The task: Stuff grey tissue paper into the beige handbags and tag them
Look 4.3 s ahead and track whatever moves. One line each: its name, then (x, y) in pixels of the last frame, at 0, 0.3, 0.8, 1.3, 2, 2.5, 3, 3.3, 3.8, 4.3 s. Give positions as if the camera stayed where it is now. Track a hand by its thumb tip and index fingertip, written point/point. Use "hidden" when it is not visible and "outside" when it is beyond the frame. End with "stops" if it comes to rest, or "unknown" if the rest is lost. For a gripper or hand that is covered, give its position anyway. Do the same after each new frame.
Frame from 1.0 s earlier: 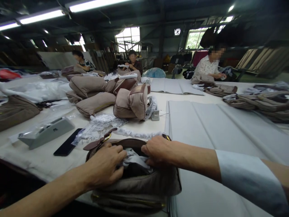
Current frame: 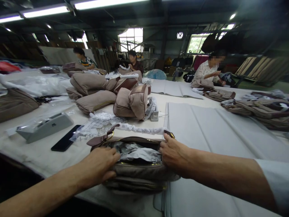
beige corduroy handbag with gold zipper: (136, 166) (139, 168) (142, 164) (142, 163) (144, 167) (123, 154) (128, 165) (129, 170) (126, 171) (144, 145)
crumpled grey tissue paper: (136, 153) (137, 157) (121, 150) (121, 150) (121, 150) (121, 150) hidden hidden hidden hidden
left hand: (116, 170)/(121, 162) (134, 179)/(133, 175) (155, 153)/(156, 155) (174, 148)/(171, 154) (158, 153)/(157, 159) (125, 148)/(127, 150) (121, 147)/(121, 148) (106, 141)/(103, 144) (98, 130)/(97, 132) (82, 179)/(89, 174)
right hand: (172, 167)/(169, 168) (174, 170)/(172, 171) (178, 146)/(178, 136) (178, 152)/(175, 143) (174, 153)/(176, 145) (174, 159)/(177, 141) (151, 158)/(151, 163) (155, 159)/(155, 164) (151, 164)/(154, 170) (171, 184)/(163, 182)

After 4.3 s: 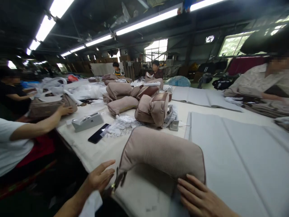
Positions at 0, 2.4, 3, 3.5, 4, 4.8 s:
beige corduroy handbag with gold zipper: (163, 154) (144, 178) (142, 153) (115, 133) stops
left hand: (109, 169)/(114, 166) (130, 133)/(128, 128) (129, 132)/(124, 130) (120, 139)/(124, 134) (123, 153)/(123, 150) (122, 153)/(124, 150)
right hand: (192, 208)/(182, 202) (182, 188)/(174, 175) (168, 132)/(169, 128) (149, 137)/(149, 137) (129, 127)/(131, 129) (138, 127)/(138, 125)

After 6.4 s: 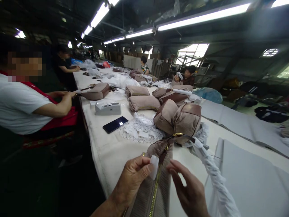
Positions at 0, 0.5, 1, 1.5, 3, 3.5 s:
beige corduroy handbag with gold zipper: (153, 184) (156, 181) (161, 175) (165, 171) (169, 180) (168, 178)
small white zipper-pull sleeve: (154, 167) (144, 165) (154, 161) (160, 152) (161, 162) (159, 159)
left hand: (155, 165)/(157, 168) (145, 164)/(141, 165) (155, 161)/(152, 163) (162, 151)/(160, 155) (163, 162)/(162, 163) (162, 160)/(161, 159)
right hand: (171, 171)/(167, 160) (166, 151)/(161, 149) (168, 151)/(161, 149) (174, 139)/(166, 141) (171, 164)/(168, 166) (169, 160)/(168, 165)

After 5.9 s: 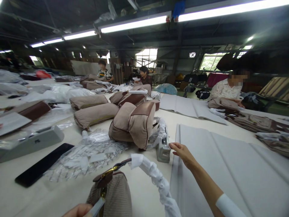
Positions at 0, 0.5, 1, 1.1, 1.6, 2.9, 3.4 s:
piece of clear tape: hidden (168, 145) (167, 156) (167, 154) outside hidden hidden
right hand: (170, 145)/(168, 146) (168, 146)/(170, 148) (167, 156)/(170, 159) (164, 151)/(168, 155) outside outside outside

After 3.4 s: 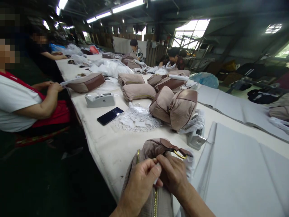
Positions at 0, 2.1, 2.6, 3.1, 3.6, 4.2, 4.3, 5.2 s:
beige corduroy handbag with gold zipper: (153, 181) hidden (159, 184) (161, 178) stops
small white zipper-pull sleeve: hidden (130, 120) (157, 145) (157, 151) (166, 152) (166, 150) (166, 151) (168, 150)
left hand: (156, 164)/(155, 177) (132, 121)/(133, 120) (158, 146)/(157, 147) (155, 153)/(155, 154) (171, 151)/(168, 153) (170, 149)/(167, 151) stops

